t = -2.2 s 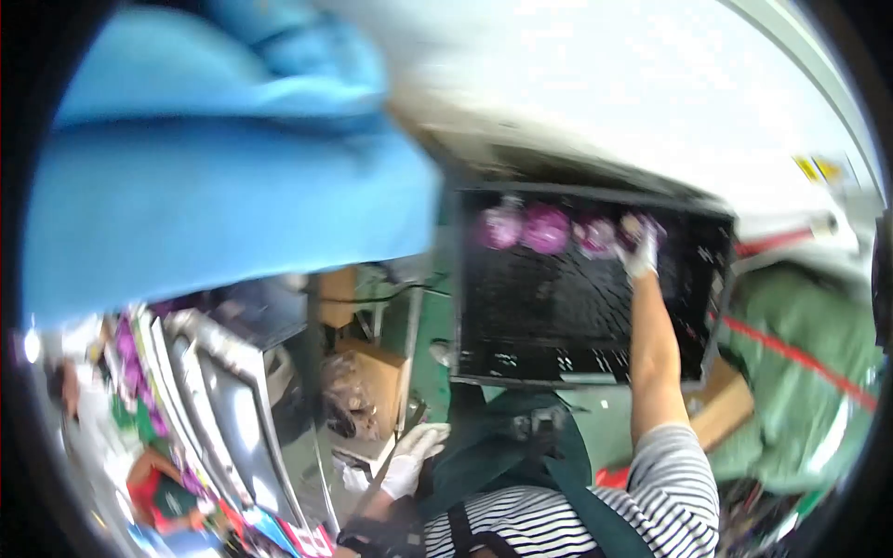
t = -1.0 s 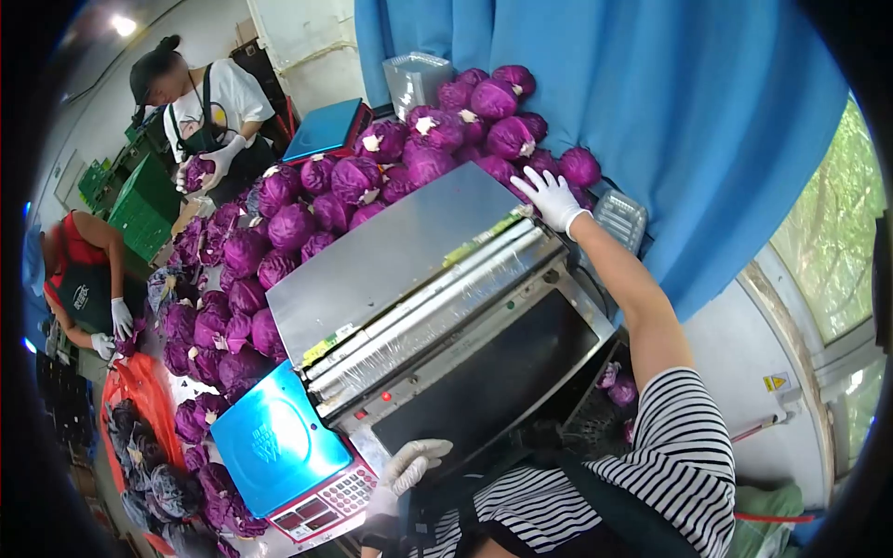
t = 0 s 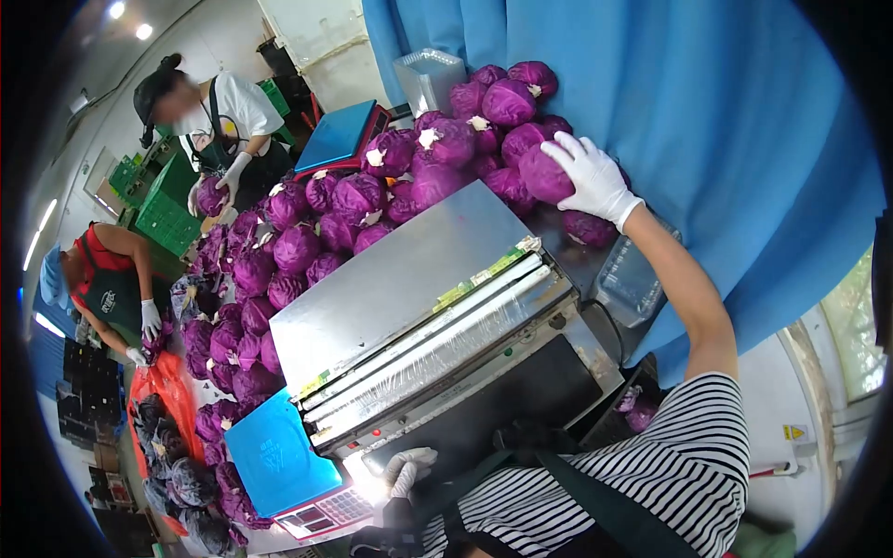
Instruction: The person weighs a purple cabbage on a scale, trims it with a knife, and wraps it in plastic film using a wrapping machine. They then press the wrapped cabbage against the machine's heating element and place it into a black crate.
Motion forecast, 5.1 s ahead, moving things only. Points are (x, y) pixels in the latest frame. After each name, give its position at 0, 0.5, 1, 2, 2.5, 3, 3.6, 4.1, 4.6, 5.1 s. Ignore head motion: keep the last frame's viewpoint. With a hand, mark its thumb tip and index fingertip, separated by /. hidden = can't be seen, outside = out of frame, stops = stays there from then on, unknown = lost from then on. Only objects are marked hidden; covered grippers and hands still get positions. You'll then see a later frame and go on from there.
purple cabbage: (550, 172) (373, 280) (266, 452) (263, 441) (289, 342) (399, 279) (395, 279) (395, 279) (395, 279) (384, 289)
clear plastic film sheet: hidden hidden hidden hidden hidden hidden (403, 377) (420, 371) (347, 371) (367, 302)
left hand: (411, 463)/(425, 452) (329, 447)/(305, 419) (273, 470)/(232, 475) (250, 465)/(246, 460) (271, 382)/(237, 358) (372, 314)/(349, 278) (321, 440)/(312, 441) (356, 399)/(349, 409) (201, 418)/(229, 441) (371, 338)/(334, 262)
right hand: (563, 206)/(548, 146) (373, 350)/(346, 255) (280, 473)/(232, 430) (274, 469)/(240, 420) (301, 395)/(274, 312) (412, 319)/(415, 240) (491, 304)/(504, 286) (487, 311)/(511, 306) (576, 274)/(590, 301) (425, 327)/(398, 230)

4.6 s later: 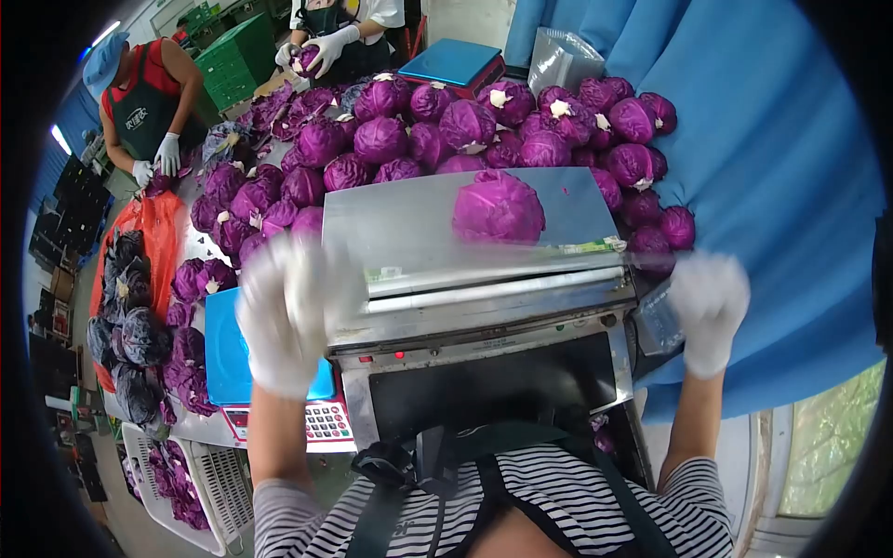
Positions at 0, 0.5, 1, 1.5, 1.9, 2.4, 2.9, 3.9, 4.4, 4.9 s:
purple cabbage: (498, 211) (493, 216) (502, 300) (496, 413) (509, 407) (486, 429) (478, 406) (507, 472) (491, 457) (485, 436)
clear plastic film sheet: (495, 272) (476, 219) (464, 319) (479, 413) (493, 404) (488, 432) (482, 406) (472, 470) (480, 455) (477, 442)
left hand: (255, 255)/(286, 302) (468, 255)/(462, 165) (470, 269)/(483, 316) (413, 430)/(419, 401) (432, 421)/(438, 404) (392, 394)/(407, 400) (393, 376)/(389, 378) (422, 390)/(399, 408) (515, 418)/(535, 419) (474, 393)/(485, 400)
right hand: (676, 283)/(680, 309) (528, 268)/(531, 171) (552, 286)/(520, 261) (544, 404)/(540, 391) (557, 413)/(554, 398) (606, 392)/(596, 405) (569, 366)/(576, 381) (511, 430)/(504, 429) (481, 406)/(472, 398) (448, 485)/(427, 432)

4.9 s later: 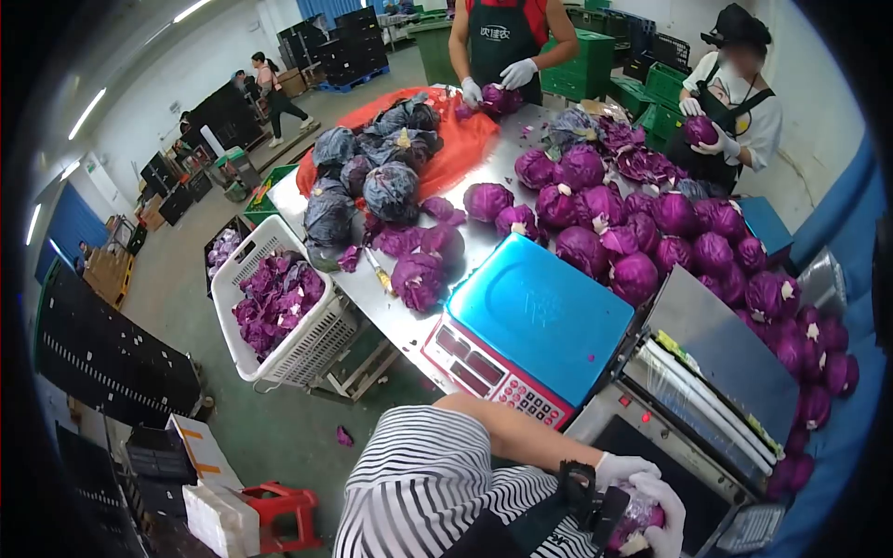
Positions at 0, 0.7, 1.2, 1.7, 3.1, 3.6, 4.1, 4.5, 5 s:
purple cabbage: (635, 516) outside outside outside hidden hidden hidden hidden hidden
purple cabbage: hidden hidden hidden hidden (782, 466) (796, 387) (748, 359) (750, 368) (750, 368)
clear plastic film sheet: (635, 516) outside outside outside hidden hidden hidden hidden hidden
clear plastic film sheet: hidden hidden hidden hidden (704, 423) (704, 423) (704, 423) (707, 426) (720, 434)
left hand: (636, 482)/(641, 492) (647, 551)/outside outside outside (673, 436)/(674, 428) (700, 439)/(702, 432) (661, 409)/(661, 397) (656, 376)/(643, 362) (683, 400)/(670, 406)
right hand: (645, 530)/(649, 486) outside outside outside (777, 469)/(801, 459) (787, 412)/(823, 382) (737, 397)/(758, 356) (777, 445)/(781, 448) (765, 466)/(759, 486)

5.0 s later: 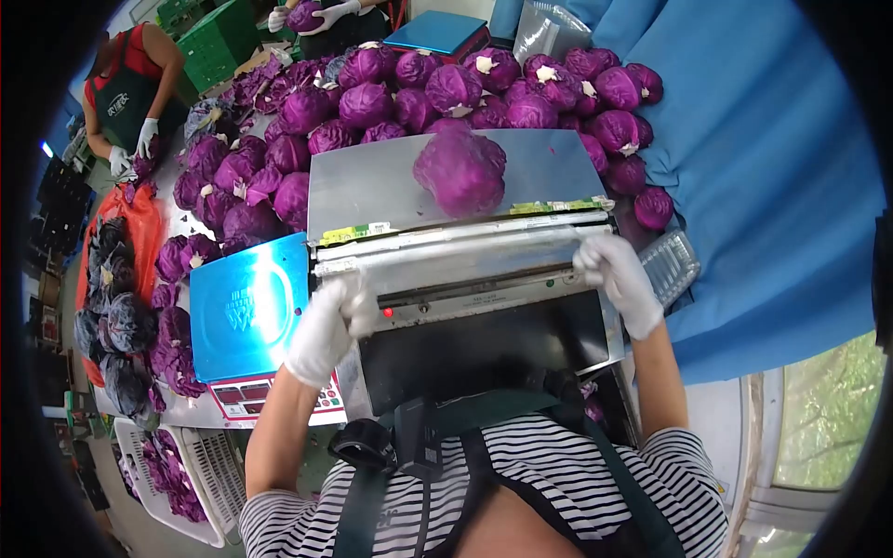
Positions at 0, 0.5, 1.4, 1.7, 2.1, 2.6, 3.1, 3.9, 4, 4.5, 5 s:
purple cabbage: (459, 172) (459, 172) (453, 168) (458, 173) (433, 149) (447, 170) (433, 155) (461, 172) (459, 170) (457, 159) (482, 362)
black plastic crate: (575, 451) (575, 451) (575, 451) (572, 452) (568, 452) (598, 445) (600, 432) stops
clear plastic film sheet: (474, 265) (462, 139) (466, 157) (468, 162) (446, 141) (455, 152) (441, 142) (478, 178) (478, 173) (458, 172) (478, 348)
left hand: (366, 290)/(354, 310) (354, 77)/(381, 63) (433, 187)/(431, 124) (435, 194)/(426, 131) (404, 170)/(399, 116) (427, 196)/(412, 123) (407, 189)/(397, 122) (448, 218)/(443, 127) (447, 217)/(438, 124) (448, 180)/(437, 126) (448, 312)/(470, 344)
right hand: (580, 243)/(595, 267) (547, 87)/(526, 82) (617, 369)/(620, 352) (556, 468)/(539, 468) (519, 435)/(514, 428) (542, 442)/(537, 435) (552, 414)/(533, 406) (582, 302)/(600, 264) (525, 239)/(540, 170) (489, 198)/(487, 131) (520, 316)/(500, 360)

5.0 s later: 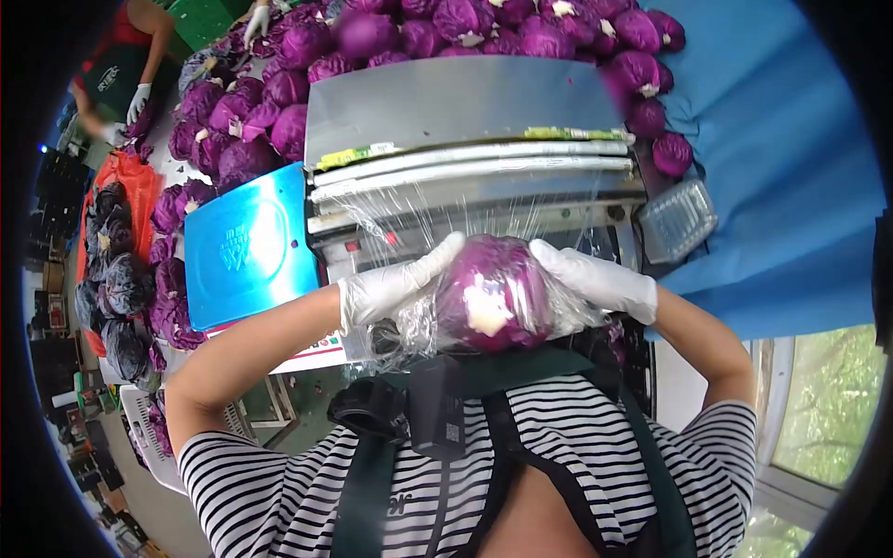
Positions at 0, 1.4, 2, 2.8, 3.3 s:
purple cabbage: (493, 293) (486, 310) (475, 285) (514, 325) (493, 354)
clear plastic film sheet: (488, 279) (491, 312) (472, 284) (482, 309) (485, 350)
left hand: (456, 233)/(479, 274) (357, 278)/(360, 308) (401, 256)/(390, 256) (417, 241)/(401, 255) (540, 290)/(547, 302)
right hand: (537, 240)/(512, 293) (624, 279)/(607, 300) (547, 250)/(565, 259) (497, 308)/(468, 279) (477, 323)/(456, 315)

